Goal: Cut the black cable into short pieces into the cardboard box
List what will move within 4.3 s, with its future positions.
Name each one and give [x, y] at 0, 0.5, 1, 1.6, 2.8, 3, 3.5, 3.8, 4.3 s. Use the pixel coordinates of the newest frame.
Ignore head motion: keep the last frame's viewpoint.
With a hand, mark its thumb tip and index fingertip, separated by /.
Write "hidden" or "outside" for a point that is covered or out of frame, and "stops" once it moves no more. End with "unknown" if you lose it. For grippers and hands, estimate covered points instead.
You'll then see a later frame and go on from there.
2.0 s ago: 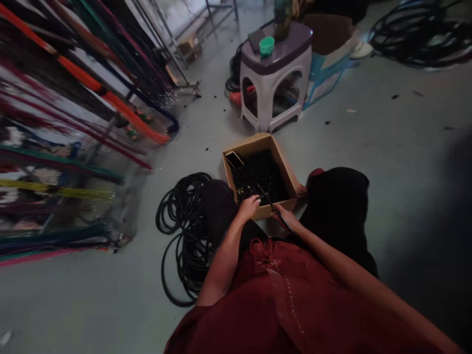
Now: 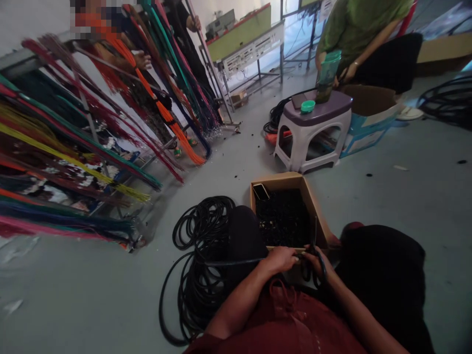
black-handled scissors: [315, 252] [317, 253] [302, 251] [304, 251] [301, 253] [300, 251] [301, 252] stops
long coiled black cable: [201, 264] [208, 255] [210, 249] [211, 248] [206, 254] [204, 256] [203, 260] [203, 260] [202, 263]
left hand: [298, 261]/[300, 260] [287, 240]/[289, 236] [282, 234]/[283, 230] [282, 234]/[283, 230] [286, 241]/[287, 239] [286, 240]/[287, 238] [286, 241]/[287, 237] [286, 241]/[287, 237] [287, 245]/[288, 239]
right hand: [305, 252]/[306, 248] [305, 246]/[306, 246] [294, 256]/[295, 250] [295, 255]/[295, 250] [297, 258]/[296, 254] [298, 259]/[296, 254] [300, 260]/[296, 255] [298, 260]/[295, 254] [295, 258]/[294, 253]

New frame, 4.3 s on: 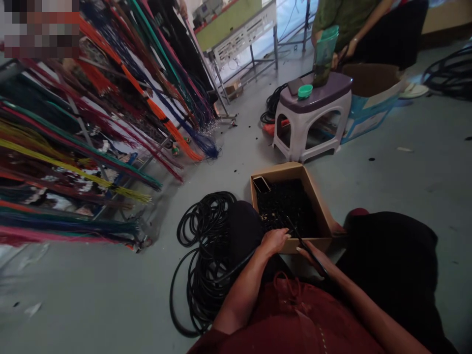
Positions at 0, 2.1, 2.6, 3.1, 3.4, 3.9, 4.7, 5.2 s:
black-handled scissors: [304, 245] [313, 244] [311, 241] [313, 243] [313, 243] [312, 242] [315, 240] [304, 240]
long coiled black cable: [204, 261] [204, 258] [204, 258] [204, 257] [204, 259] [203, 258] [204, 256] [207, 251]
left hand: [289, 236]/[290, 231] [300, 253]/[299, 249] [298, 254]/[299, 252] [298, 253]/[300, 249] [297, 252]/[300, 248] [298, 252]/[300, 248] [296, 247]/[298, 243] [280, 225]/[280, 219]
right hand: [298, 249]/[297, 243] [304, 244]/[305, 242] [303, 248]/[304, 244] [304, 246]/[305, 241] [304, 245]/[305, 241] [305, 245]/[305, 241] [306, 242]/[307, 239] [298, 245]/[298, 241]

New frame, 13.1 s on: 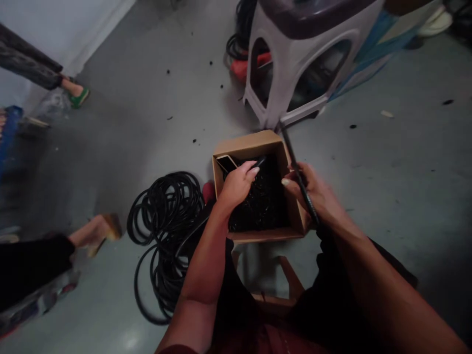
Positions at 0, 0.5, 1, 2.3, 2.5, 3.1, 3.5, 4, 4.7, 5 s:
black-handled scissors: [298, 175] [286, 184] [286, 183] [275, 188] [275, 189] [265, 198] [260, 205] [260, 204] [282, 185] [300, 173]
long coiled black cable: [168, 238] [170, 234] [176, 228] [178, 228] [178, 228] [177, 228] [176, 228] [178, 228] [183, 227] [190, 226]
left hand: [257, 169]/[260, 166] [253, 161]/[256, 155] [257, 164]/[258, 155] [256, 171]/[258, 165] [255, 172]/[257, 166] [251, 179]/[254, 181] [248, 186]/[249, 194] [250, 186]/[251, 193] [260, 178]/[261, 172] [277, 188]/[276, 170]
right hand: [282, 181]/[286, 169] [273, 193]/[276, 182] [273, 194]/[276, 180] [272, 192]/[273, 189] [273, 193]/[272, 191] [263, 204]/[263, 202] [257, 213]/[256, 210] [258, 214]/[257, 211] [271, 188]/[271, 186] [285, 177]/[287, 171]

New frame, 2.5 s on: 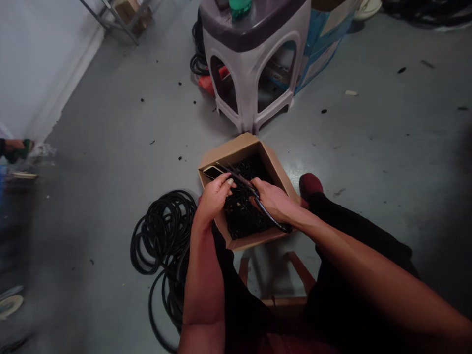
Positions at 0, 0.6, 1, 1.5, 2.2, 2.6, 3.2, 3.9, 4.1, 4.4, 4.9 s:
black-handled scissors: [254, 192] [249, 202] [246, 210] [247, 209] [260, 187] [271, 173] [268, 171] [258, 190] stops
long coiled black cable: [165, 255] [165, 254] [166, 254] [168, 253] [171, 252] [176, 249] [174, 250] stops
left hand: [231, 181]/[234, 174] [230, 188]/[235, 189] [231, 194]/[234, 202] [233, 194]/[236, 200] [239, 185]/[241, 178] [255, 192]/[253, 174] [238, 178]/[241, 181] [224, 173]/[227, 170] [225, 174]/[229, 170] [229, 177]/[232, 172] [233, 183]/[237, 177]
right hand: [254, 196]/[253, 194] [248, 209]/[247, 207] [245, 219]/[243, 216] [246, 219]/[245, 217] [250, 193]/[251, 190] [258, 180]/[261, 173] [258, 181]/[259, 172] [250, 197]/[253, 192] [249, 198]/[253, 193] [249, 200]/[252, 195] [248, 204]/[252, 194]

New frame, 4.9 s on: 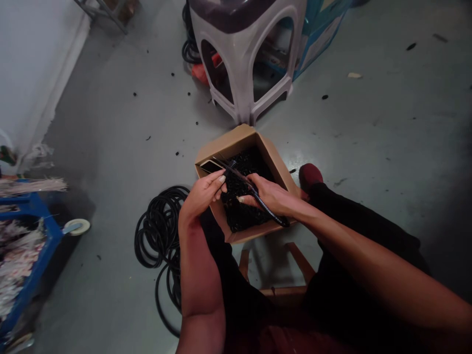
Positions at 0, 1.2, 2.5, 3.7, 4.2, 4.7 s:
black-handled scissors: [250, 186] [245, 197] [251, 205] hidden hidden [257, 170]
long coiled black cable: [164, 247] [164, 247] [168, 245] [155, 269] [155, 267] [162, 253]
left hand: [225, 177]/[231, 170] [228, 186]/[225, 195] [233, 191]/[231, 200] [250, 173]/[257, 176] [246, 168]/[253, 175] [251, 166]/[256, 163]
right hand: [242, 199]/[246, 188] [244, 204]/[245, 202] [250, 211]/[249, 212] unknown

